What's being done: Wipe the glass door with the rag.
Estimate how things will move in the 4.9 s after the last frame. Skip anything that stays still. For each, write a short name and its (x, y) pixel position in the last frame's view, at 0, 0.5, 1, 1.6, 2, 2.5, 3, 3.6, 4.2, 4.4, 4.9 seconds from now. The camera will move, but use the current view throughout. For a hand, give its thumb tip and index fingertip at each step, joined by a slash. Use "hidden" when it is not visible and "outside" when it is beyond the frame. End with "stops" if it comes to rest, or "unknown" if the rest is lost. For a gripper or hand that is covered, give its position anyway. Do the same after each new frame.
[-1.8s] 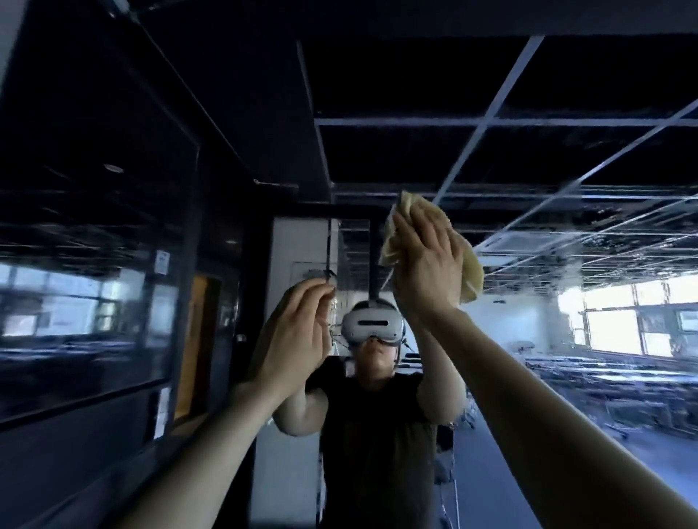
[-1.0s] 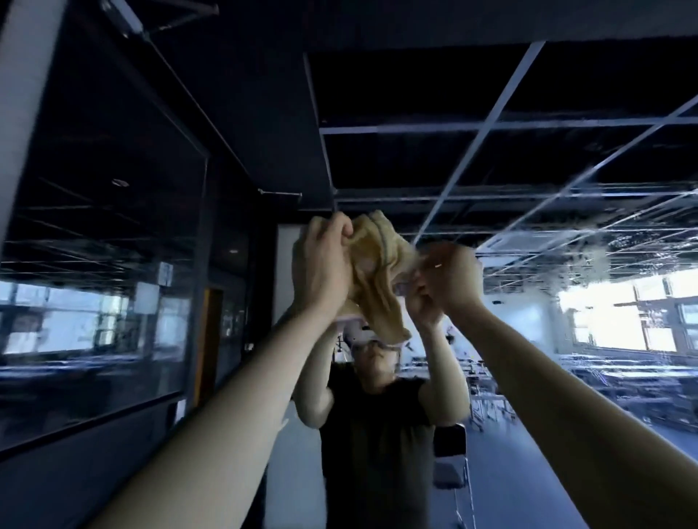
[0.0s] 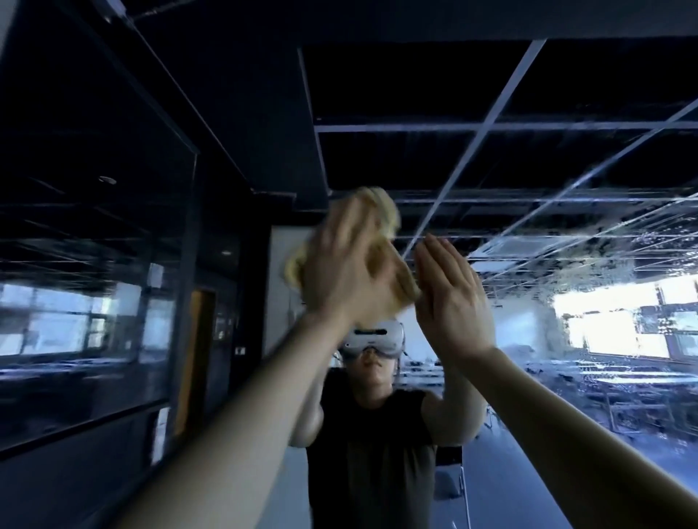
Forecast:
yellow cleaning rag: (354, 251) (219, 236) (362, 430) (512, 389) (503, 378) (465, 397) (487, 510) (663, 513) outside outside outside
left hand: (382, 254)/(370, 213) (227, 233)/(221, 193) (375, 457)/(405, 404) (552, 437)/(545, 373) (466, 439)/(483, 359) (393, 438)/(394, 388) (433, 483)/(453, 435) outside/(486, 475) outside outside outside
right hand: (422, 277)/(424, 244) (425, 273)/(426, 246) (440, 354)/(428, 319) (578, 392)/(558, 384) (471, 385)/(512, 346) (475, 438)/(457, 370) outside/(476, 494) (655, 525)/(658, 460) outside outside outside

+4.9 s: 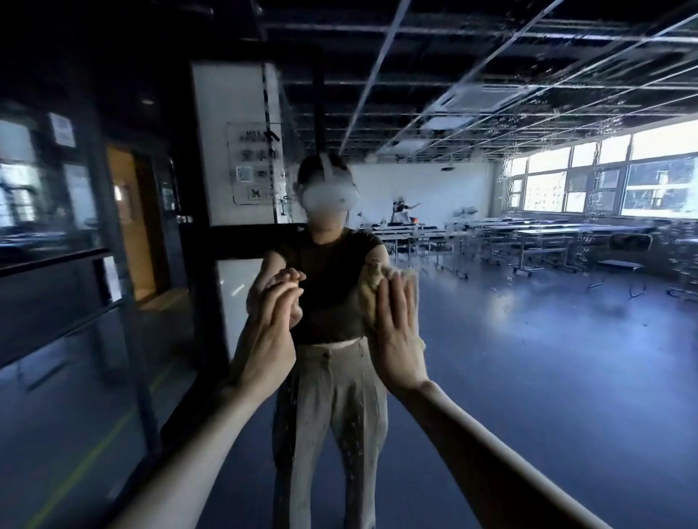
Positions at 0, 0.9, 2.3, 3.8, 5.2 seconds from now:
yellow cleaning rag: (382, 300) (227, 311) (407, 363) outside (37, 376)
left hand: (277, 319)/(296, 285) (131, 370)/(151, 318) (241, 426)/(264, 388) outside (6, 395)/(2, 410)
right hand: (378, 322)/(387, 277) (228, 338)/(210, 303) (399, 392)/(405, 349) outside (14, 364)/(55, 313)

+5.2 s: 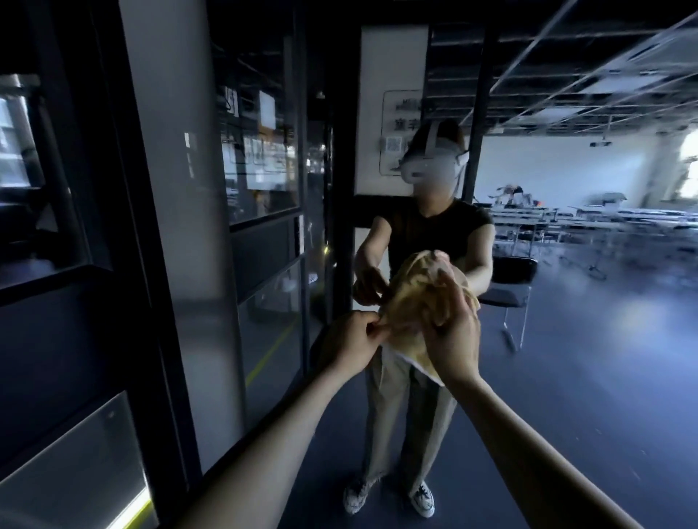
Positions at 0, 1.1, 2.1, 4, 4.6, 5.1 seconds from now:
yellow cleaning rag: (423, 316) (279, 304) (319, 348) (419, 390) (484, 415) (461, 372)
left hand: (392, 327)/(384, 337) (235, 330)/(242, 322) (252, 364)/(250, 339) (314, 373)/(291, 351) (477, 426)/(490, 402) (446, 358)/(446, 335)
right hand: (418, 304)/(440, 265) (255, 325)/(243, 293) (304, 364)/(285, 335) (387, 381)/(396, 357) (471, 422)/(481, 377) (458, 385)/(464, 362)

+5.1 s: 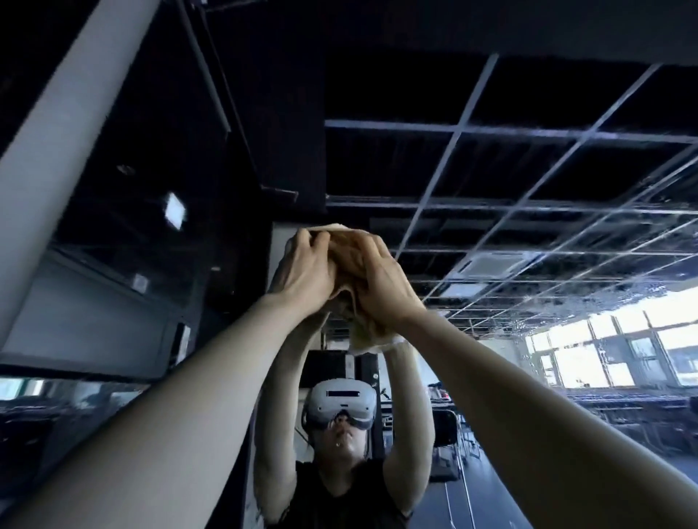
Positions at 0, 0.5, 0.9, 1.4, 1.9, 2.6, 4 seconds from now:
yellow cleaning rag: (349, 273) (353, 282) (367, 287) (435, 293) (278, 309) (459, 338) (596, 284)
left hand: (330, 255)/(327, 237) (357, 272)/(354, 243) (370, 281)/(348, 243) (433, 307)/(429, 263) (270, 323)/(257, 281) (461, 349)/(440, 307) (599, 274)/(596, 239)
right hand: (345, 276)/(344, 229) (361, 272)/(350, 246) (380, 292)/(372, 268) (441, 308)/(443, 273) (276, 328)/(284, 292) (458, 368)/(459, 313) (607, 287)/(600, 253)

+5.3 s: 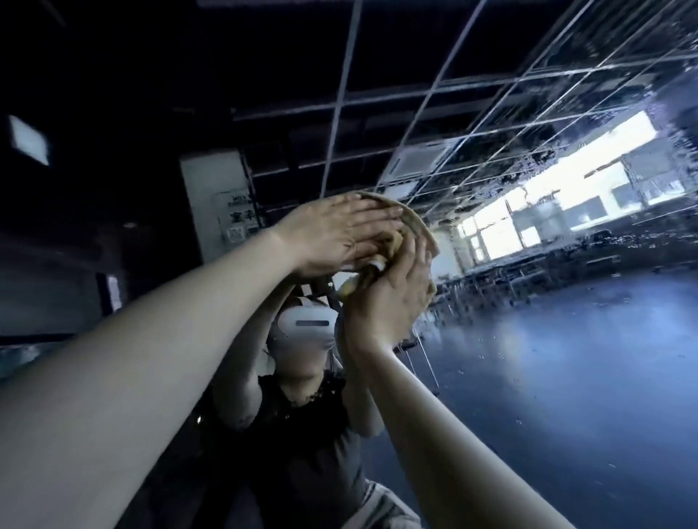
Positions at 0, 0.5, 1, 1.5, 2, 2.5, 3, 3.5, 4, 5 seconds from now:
yellow cleaning rag: hidden hidden (382, 284) (514, 247) (589, 286) (458, 298) (329, 267) (219, 299) (138, 317) outside

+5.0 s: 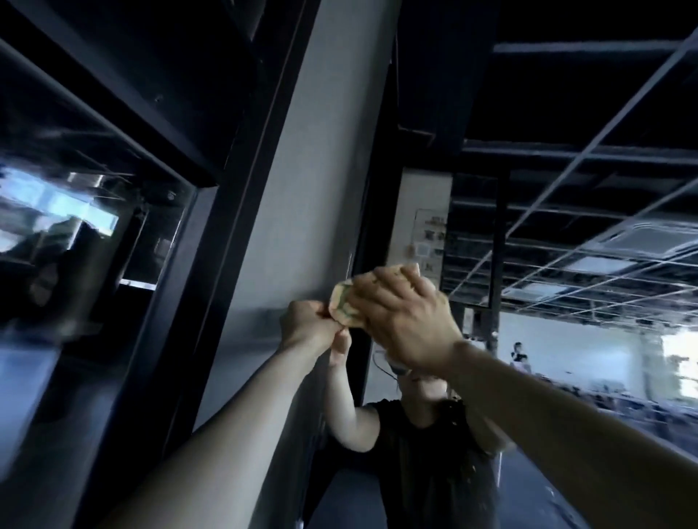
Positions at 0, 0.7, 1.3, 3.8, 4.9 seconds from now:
yellow cleaning rag: (376, 300) (395, 233) (390, 263) (454, 306) outside
left hand: (343, 323)/(344, 322) (347, 313)/(340, 312) (337, 341)/(337, 324) (420, 422)/(417, 377) (531, 518)/(545, 459)
right hand: (370, 324)/(355, 292) (373, 253)/(364, 231) (371, 292)/(360, 253) (452, 351)/(426, 308) outside/(608, 500)

